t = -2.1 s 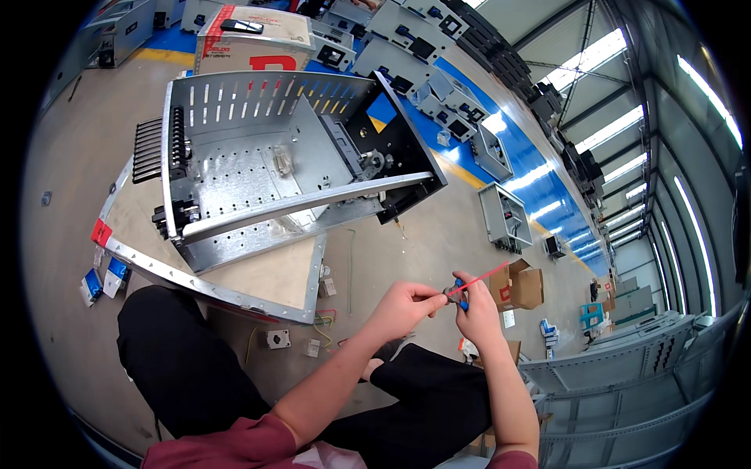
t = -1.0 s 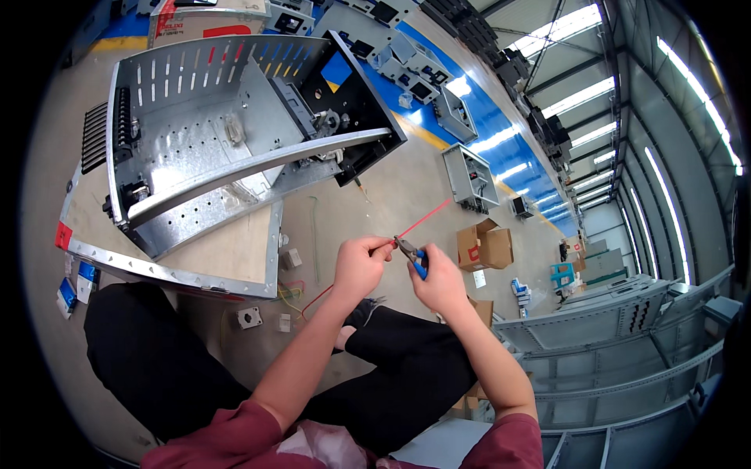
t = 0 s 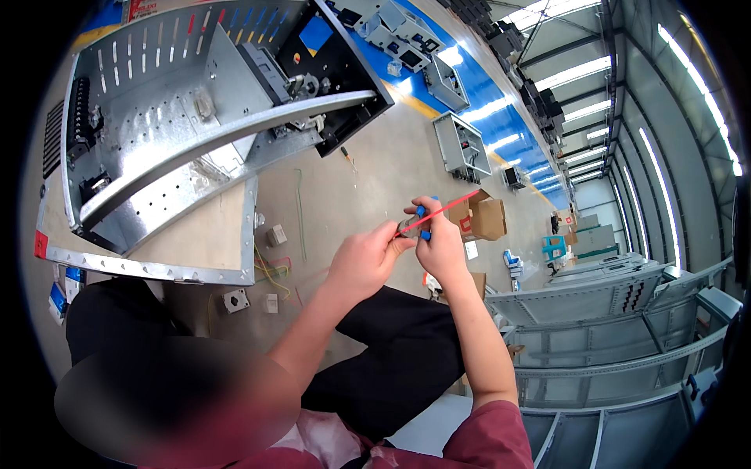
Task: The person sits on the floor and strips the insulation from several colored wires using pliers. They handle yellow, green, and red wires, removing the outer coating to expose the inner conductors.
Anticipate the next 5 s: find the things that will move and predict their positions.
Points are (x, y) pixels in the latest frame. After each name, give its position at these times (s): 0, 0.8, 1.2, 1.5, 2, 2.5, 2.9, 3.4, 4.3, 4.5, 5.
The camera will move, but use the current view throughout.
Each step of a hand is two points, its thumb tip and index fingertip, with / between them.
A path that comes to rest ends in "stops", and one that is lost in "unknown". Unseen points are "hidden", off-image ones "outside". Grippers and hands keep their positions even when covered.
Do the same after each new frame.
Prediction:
red wire: (399, 233) (383, 228) (324, 258) (323, 265) (314, 276) (306, 281) (304, 283) (291, 304) (304, 286) (293, 292) (307, 275)
blue-handled cutting pliers: (420, 223) (414, 222) (418, 222) (421, 223) (420, 225) (401, 229) (397, 228) (400, 223) (385, 250) (352, 279) (323, 233)
left hand: (413, 243)/(392, 246) (413, 232)/(379, 235) (397, 229)/(414, 214) (397, 232)/(416, 218) (395, 233)/(407, 222) (386, 230)/(393, 220) (381, 231)/(394, 216) (381, 232)/(398, 214) (376, 226)/(380, 220) (384, 235)/(386, 232) (378, 238)/(380, 236)
right hand: (422, 229)/(419, 204) (426, 224)/(425, 195) (428, 226)/(430, 196) (432, 226)/(434, 197) (429, 220)/(432, 204) (413, 224)/(418, 215) (411, 227)/(415, 214) (418, 227)/(416, 209) (398, 263)/(410, 265) (371, 293)/(373, 288) (309, 284)/(318, 277)

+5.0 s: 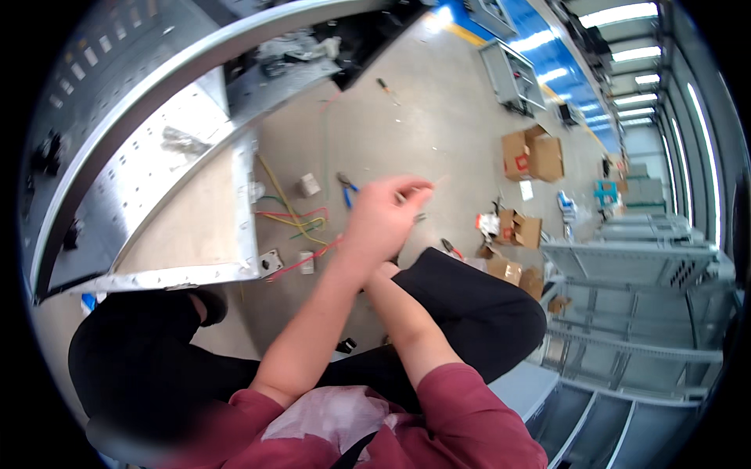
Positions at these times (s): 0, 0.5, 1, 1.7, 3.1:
red wire: (331, 244) (350, 250) (340, 212) (343, 210) (400, 183)
long-nose pliers with blue and black handles: (417, 219) (402, 217) (453, 138) (501, 172) (502, 275)
left hand: (421, 189)/(424, 185) (402, 177)/(405, 174) (449, 139)/(455, 136) (455, 162)/(459, 158) (467, 265)/(481, 250)
right hand: (347, 232)/(357, 223) (391, 216)/(408, 227) (421, 158)/(418, 153) (485, 201)/(479, 175) (480, 290)/(464, 267)

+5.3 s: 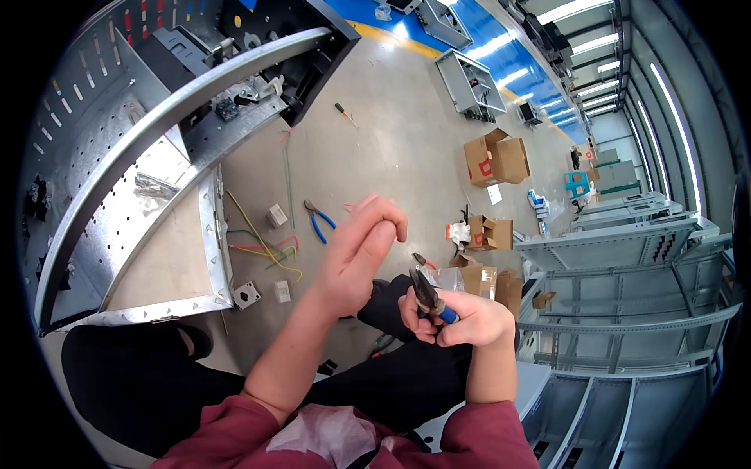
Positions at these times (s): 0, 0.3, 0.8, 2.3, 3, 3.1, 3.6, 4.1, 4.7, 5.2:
red wire: (351, 208) (342, 212) (313, 218) (303, 219) (302, 281) (306, 287) (312, 315) (303, 325) (291, 328) (283, 331)
long-nose pliers with blue and black handles: (432, 301) (431, 316) (432, 324) (449, 336) (467, 315) (475, 313) (472, 277) (469, 283) (466, 261) (460, 263)
left hand: (397, 237)/(399, 239) (417, 269)/(414, 271) (418, 282)/(425, 278) (404, 291)/(406, 283) (429, 330)/(443, 331) (437, 328)/(451, 331) (448, 283)/(456, 276) (445, 277)/(456, 270) (432, 249)/(438, 245) (432, 258)/(434, 256)
right hand: (448, 346)/(419, 327) (446, 358)/(420, 339) (445, 368)/(407, 352) (442, 366)/(429, 353) (448, 289)/(459, 285) (464, 280)/(472, 276) (457, 286)/(452, 265) (462, 300)/(457, 289) (458, 289)/(446, 254) (468, 289)/(457, 266)

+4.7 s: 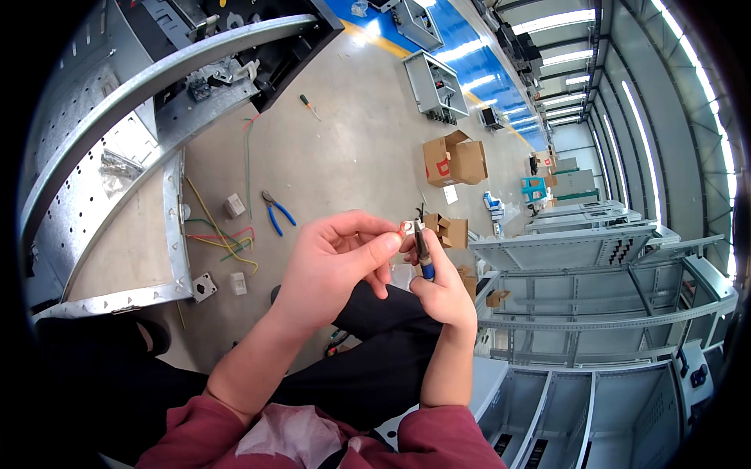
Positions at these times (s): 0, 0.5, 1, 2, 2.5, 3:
red wire: (253, 319) (244, 322) (243, 304) (297, 303) (295, 201) (309, 201)
long-nose pliers with blue and black handles: (424, 254) (418, 256) (402, 253) (316, 244) (289, 241) (289, 241)
left hand: (394, 239)/(400, 235) (393, 249)/(394, 248) (373, 245)/(374, 244) (319, 208)/(315, 202) (246, 180)/(250, 179) (244, 186)/(243, 188)
right hand: (416, 282)/(405, 246) (426, 282)/(415, 258) (415, 279)/(405, 259) (306, 212)/(293, 214) (347, 228)/(340, 237) (372, 208)/(370, 213)

